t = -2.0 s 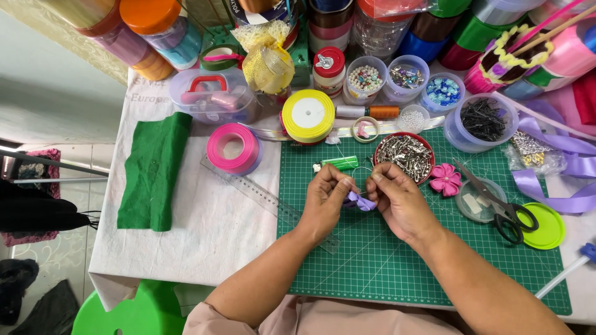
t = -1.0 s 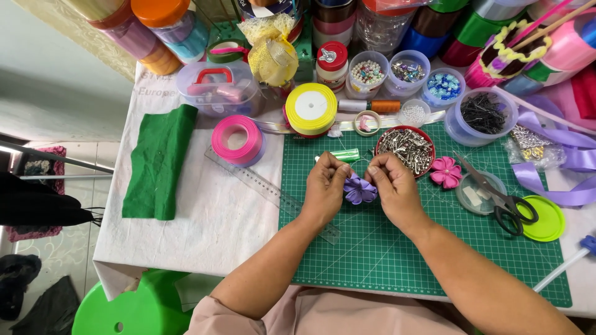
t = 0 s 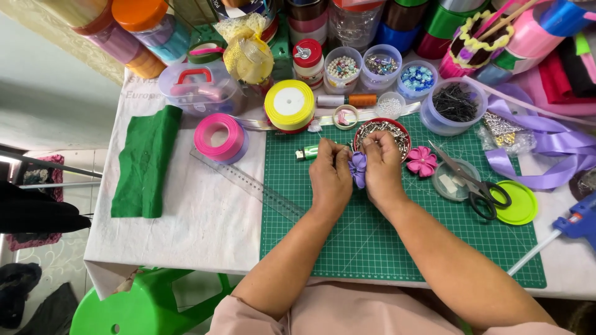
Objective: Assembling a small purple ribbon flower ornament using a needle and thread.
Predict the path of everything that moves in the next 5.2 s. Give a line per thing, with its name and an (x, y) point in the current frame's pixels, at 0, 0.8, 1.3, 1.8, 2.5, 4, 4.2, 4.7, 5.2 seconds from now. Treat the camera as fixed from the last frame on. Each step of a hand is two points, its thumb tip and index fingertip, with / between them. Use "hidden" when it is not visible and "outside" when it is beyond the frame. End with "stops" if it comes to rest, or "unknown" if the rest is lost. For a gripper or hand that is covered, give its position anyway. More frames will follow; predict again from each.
purple ribbon flower with needle and thread: (359, 168) (352, 169) (367, 180) (362, 169) (352, 163) (342, 175) stops
left hand: (342, 148)/(344, 154) (335, 148)/(335, 153) (356, 164)/(355, 167) (347, 154)/(349, 155) (333, 148)/(334, 152) (329, 146)/(332, 149) (334, 148)/(336, 153) stops
right hand: (366, 141)/(361, 141) (363, 138)/(359, 141) (364, 140)/(362, 144) (367, 133)/(353, 132) (357, 167)/(359, 146) (343, 177)/(342, 165) (344, 170)/(342, 164) (342, 170)/(345, 163) (354, 159)/(347, 153)

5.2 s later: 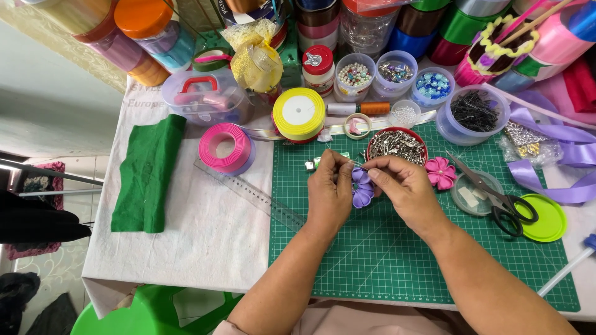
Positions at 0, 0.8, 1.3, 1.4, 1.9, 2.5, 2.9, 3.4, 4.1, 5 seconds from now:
purple ribbon flower with needle and thread: (362, 188) (364, 191) (363, 188) (363, 188) (369, 196) (364, 188) (364, 188) (365, 189) (363, 189) (357, 175)
left hand: (346, 162)/(349, 167) (352, 163)/(354, 169) (351, 162)/(353, 166) (353, 162)/(355, 166) (365, 169)/(365, 172) (355, 162)/(355, 166) (353, 163)/(354, 166) (353, 161)/(353, 165) (347, 160)/(347, 165) (361, 184)/(335, 144)
right hand: (370, 173)/(363, 167) (360, 181)/(359, 171) (365, 178)/(369, 162) (366, 177)/(370, 161) (369, 175)/(369, 161) (368, 180)/(370, 163) (363, 181)/(368, 163) (365, 180)/(364, 165) (365, 177)/(365, 170) (372, 171)/(378, 164)

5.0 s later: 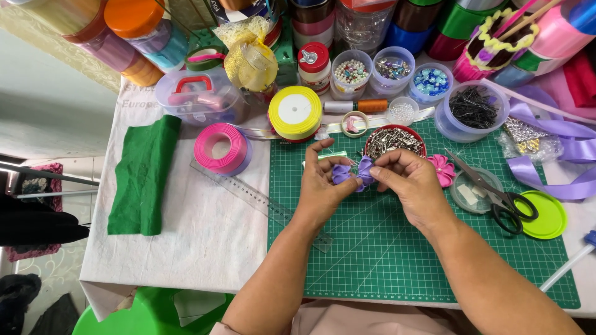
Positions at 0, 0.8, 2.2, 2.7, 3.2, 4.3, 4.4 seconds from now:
purple ribbon flower with needle and thread: (354, 174) (359, 174) (345, 161) (355, 168) stops
left hand: (359, 183)/(331, 143) (359, 180)/(341, 143) (348, 173)/(343, 139) (359, 169)/(340, 139) (359, 174)/(337, 142) (358, 173)/(335, 140) (353, 167)/(335, 140)
right hand: (370, 170)/(376, 163) (371, 168)/(370, 167) (356, 186)/(362, 169) (370, 158)/(371, 151) (363, 165)/(364, 156) stops

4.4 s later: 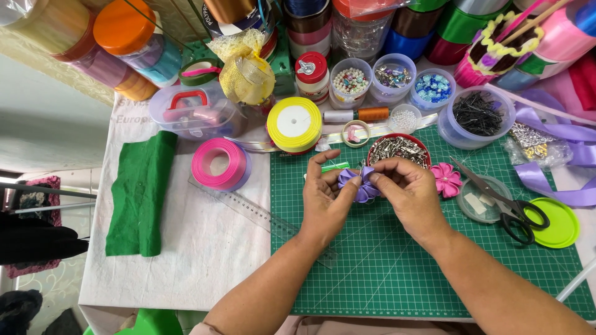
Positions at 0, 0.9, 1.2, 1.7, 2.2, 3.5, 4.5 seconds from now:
purple ribbon flower with needle and thread: (359, 184) (361, 188) (358, 190) (361, 190) (358, 193) (359, 201) (349, 199)
left hand: (356, 181)/(336, 153) (360, 177)/(334, 153) (360, 178)/(334, 153) (361, 175)/(337, 153) (358, 177)/(331, 151) (364, 184)/(352, 165) (346, 174)/(332, 157)
right hand: (369, 176)/(366, 168) (373, 173)/(367, 164) (366, 182)/(364, 170) (370, 178)/(369, 163) (365, 185)/(360, 174) (365, 195)/(360, 196) (358, 205)/(351, 192)

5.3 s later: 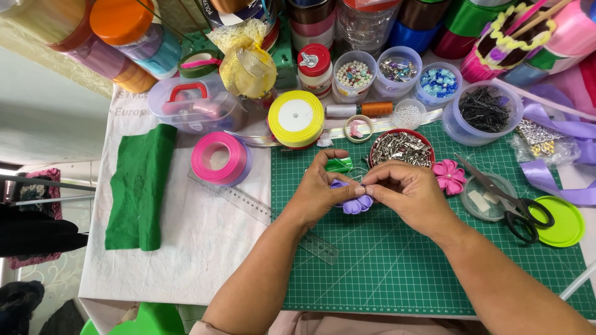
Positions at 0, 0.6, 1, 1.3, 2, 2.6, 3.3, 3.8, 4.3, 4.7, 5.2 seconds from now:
purple ribbon flower with needle and thread: (354, 198) (353, 193) (357, 188) (361, 188) (362, 192) (357, 199) (362, 253) (377, 282) (357, 192) (360, 181) (360, 180)
left hand: (363, 191)/(346, 156) (361, 183)/(344, 151) (361, 180)/(339, 146) (366, 186)/(342, 144) (358, 185)/(340, 139) (324, 155)/(290, 127) (289, 139)/(248, 119) (287, 137)/(268, 119) (292, 137)/(266, 117) (374, 212)/(350, 148) (372, 197)/(353, 150)
right hand: (368, 189)/(363, 181) (371, 189)/(365, 175) (374, 186)/(374, 174) (377, 179)/(380, 176) (372, 188)/(369, 165) (373, 195)/(352, 182) (377, 243)/(348, 244) (386, 277)/(362, 277) (369, 204)/(363, 171) (373, 195)/(375, 152) (378, 192)/(380, 153)

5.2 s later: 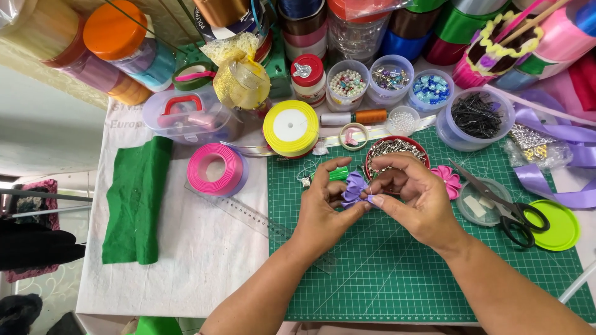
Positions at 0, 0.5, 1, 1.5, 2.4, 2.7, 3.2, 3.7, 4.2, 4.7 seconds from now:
purple ribbon flower with needle and thread: (356, 190) (359, 195) (360, 196) (353, 189) (358, 188) (357, 203) (360, 197) (365, 202) (372, 202) (360, 199)
left hand: (369, 206)/(348, 160) (364, 208)/(348, 161) (363, 207)/(347, 161) (358, 198)/(337, 153) (361, 199)/(342, 155) (360, 201)/(348, 161) (355, 185)/(337, 156) (354, 190)/(353, 171) (362, 195)/(357, 176) (355, 190)/(346, 167)
right hand: (374, 201)/(375, 163) (388, 182)/(400, 146) (398, 171)/(416, 135) (400, 160)/(407, 149) (371, 194)/(370, 180) (370, 194)/(365, 175) (372, 192)/(371, 170) (370, 187)/(369, 174) (371, 187)/(373, 174) (373, 182)/(370, 178)

